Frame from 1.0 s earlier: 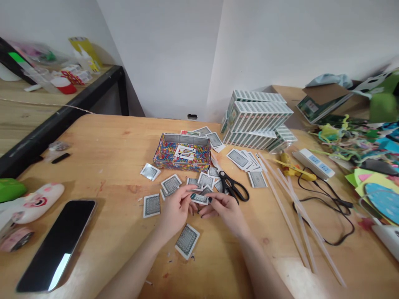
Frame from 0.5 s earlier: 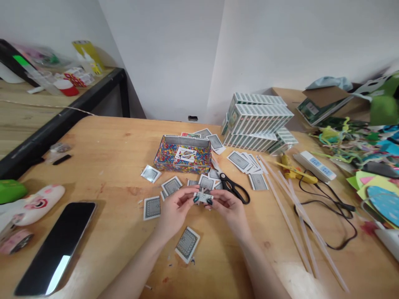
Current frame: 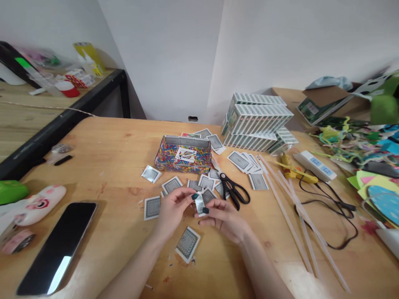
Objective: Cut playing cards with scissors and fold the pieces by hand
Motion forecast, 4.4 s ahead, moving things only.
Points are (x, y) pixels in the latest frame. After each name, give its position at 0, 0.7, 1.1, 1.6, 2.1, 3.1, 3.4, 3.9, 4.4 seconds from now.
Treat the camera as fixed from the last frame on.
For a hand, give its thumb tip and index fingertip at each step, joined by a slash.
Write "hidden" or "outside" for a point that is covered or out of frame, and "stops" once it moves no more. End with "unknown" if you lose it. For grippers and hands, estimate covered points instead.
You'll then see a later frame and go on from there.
black-handled scissors: (229, 184) (229, 184) (229, 184) (229, 184) (227, 186) (227, 193) (211, 208) (194, 223) (193, 220)
spade playing card piece: (200, 203) (202, 202) (202, 201) (198, 198) (193, 193) (180, 180) (175, 179) (174, 180) (179, 183)
left hand: (195, 196)/(195, 193) (200, 201)/(201, 189) (198, 198)/(201, 188) (199, 201)/(201, 199) (193, 194)/(194, 193) (182, 187)/(181, 191) (175, 185)/(177, 187) (173, 186)/(177, 187) (177, 190)/(181, 192)
right hand: (208, 211)/(208, 208) (207, 210)/(208, 206) (211, 205)/(210, 200) (219, 197)/(217, 195) (231, 198)/(236, 192) (224, 197)/(230, 184) (214, 219)/(205, 202) (201, 231)/(187, 223) (199, 229)/(188, 221)

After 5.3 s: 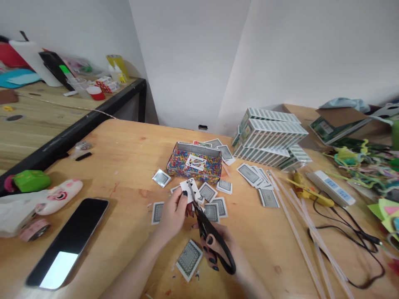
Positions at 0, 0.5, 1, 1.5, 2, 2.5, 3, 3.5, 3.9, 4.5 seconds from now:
spade playing card piece: (190, 190) (190, 191) (189, 190) (191, 194) (193, 194) (193, 195) (192, 195) (197, 198) stops
left hand: (186, 196)/(191, 199) (187, 196)/(190, 199) (187, 195)/(190, 200) (186, 194)/(189, 200) (188, 195)/(190, 202) (188, 195)/(190, 202) (186, 194)/(188, 200) (191, 196)/(188, 206) stops

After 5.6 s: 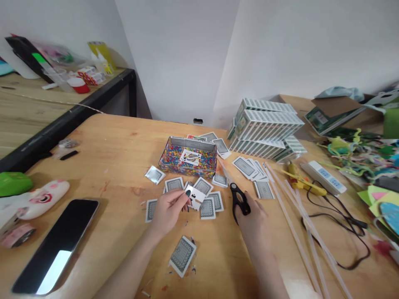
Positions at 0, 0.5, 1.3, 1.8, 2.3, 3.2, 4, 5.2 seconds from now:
spade playing card piece: (195, 196) (196, 198) (203, 212) (217, 202) (215, 202) (208, 203) (204, 207) (206, 209)
spade playing card piece: hidden hidden (194, 199) (194, 199) (194, 199) (203, 203) (204, 206) hidden
left hand: (188, 195)/(190, 207) (188, 197)/(190, 211) (201, 209)/(201, 215) (187, 194)/(187, 195) (194, 202)/(195, 187) (207, 216)/(204, 191) (198, 201)/(198, 205) (202, 208)/(206, 212)
right hand: (240, 204)/(245, 192) (238, 204)/(235, 199) (204, 216)/(201, 219) (221, 204)/(219, 206) (218, 203)/(217, 207) (209, 210)/(206, 210) (207, 213)/(202, 215) (207, 213)/(208, 223)

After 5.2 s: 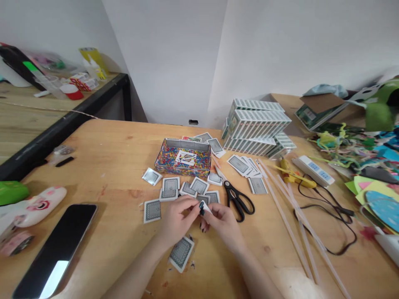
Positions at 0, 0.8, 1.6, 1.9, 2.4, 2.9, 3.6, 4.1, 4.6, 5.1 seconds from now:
spade playing card piece: (202, 206) (194, 197) (197, 205) (201, 207) (200, 207) (187, 189) (191, 202) (195, 205) (203, 201) (204, 203)
spade playing card piece: hidden (204, 205) (200, 207) (201, 210) (201, 210) (190, 199) hidden hidden hidden (177, 193)
left hand: (198, 206)/(202, 209) (185, 193)/(184, 201) (195, 205)/(198, 197) (194, 204)/(197, 202) (196, 208)/(202, 202) (184, 196)/(185, 188) (186, 205)/(193, 198) (188, 206)/(192, 207) (181, 196)/(185, 189) (177, 194)/(178, 191)
right hand: (202, 210)/(204, 219) (209, 201)/(209, 209) (202, 208)/(200, 213) (204, 208)/(203, 216) (206, 206)/(206, 215) (210, 201)/(207, 208) (212, 208)/(204, 207) (207, 211)/(201, 202) (209, 206)/(204, 205) (208, 207)/(203, 205)

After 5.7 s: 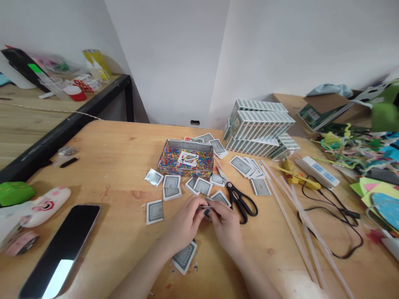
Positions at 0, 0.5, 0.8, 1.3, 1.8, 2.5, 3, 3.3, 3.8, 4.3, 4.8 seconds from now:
spade playing card piece: (205, 209) (200, 200) (201, 202) (196, 198) (197, 196) (201, 198) (203, 198) (197, 196) (198, 199) (200, 203) (184, 186)
left hand: (202, 211)/(208, 210) (196, 203)/(197, 198) (194, 201)/(199, 200) (192, 198)/(194, 196) (191, 194)/(193, 194) (196, 199)/(198, 195) (197, 200)/(196, 199) (190, 193)/(192, 192) (193, 203)/(195, 194) (195, 205)/(197, 198) (178, 191)/(179, 182)
right hand: (210, 209)/(203, 204) (212, 205)/(207, 203) (210, 205)/(206, 203) (207, 203)/(199, 199) (208, 203)/(201, 194) (208, 201)/(203, 196) (210, 195)/(204, 193) (202, 198)/(198, 190) (200, 205)/(197, 195) (199, 208)/(197, 196) (194, 223)/(197, 193)

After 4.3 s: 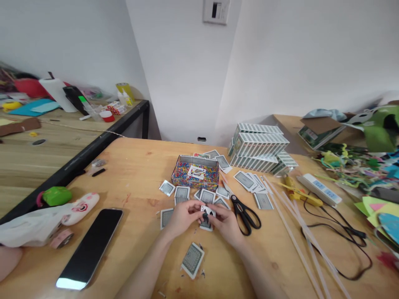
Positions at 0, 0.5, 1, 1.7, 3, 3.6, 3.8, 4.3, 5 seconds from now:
spade playing card piece: (208, 212) (194, 196) (201, 205) (198, 206) (196, 210) hidden hidden hidden hidden
half playing card with patterned back: (206, 224) (207, 219) (216, 211) (210, 213) (210, 213) hidden hidden hidden hidden
seven of hearts playing card: (221, 204) (221, 204) (223, 204) (226, 204) (219, 188) (205, 205) (204, 208) (206, 206) (208, 210)
left hand: (204, 213)/(205, 207) (189, 200)/(189, 192) (195, 208)/(198, 202) (195, 210)/(197, 206) (191, 213)/(194, 197) (210, 225)/(199, 190) (209, 226)/(199, 193) (208, 219)/(201, 197) (206, 210)/(206, 205)
right hand: (207, 216)/(205, 205) (203, 231)/(205, 203) (214, 216)/(217, 200) (225, 201)/(224, 193) (231, 193)/(221, 192) (213, 208)/(199, 212) (213, 209)/(201, 210) (216, 209)/(210, 207) (215, 209)/(213, 210)

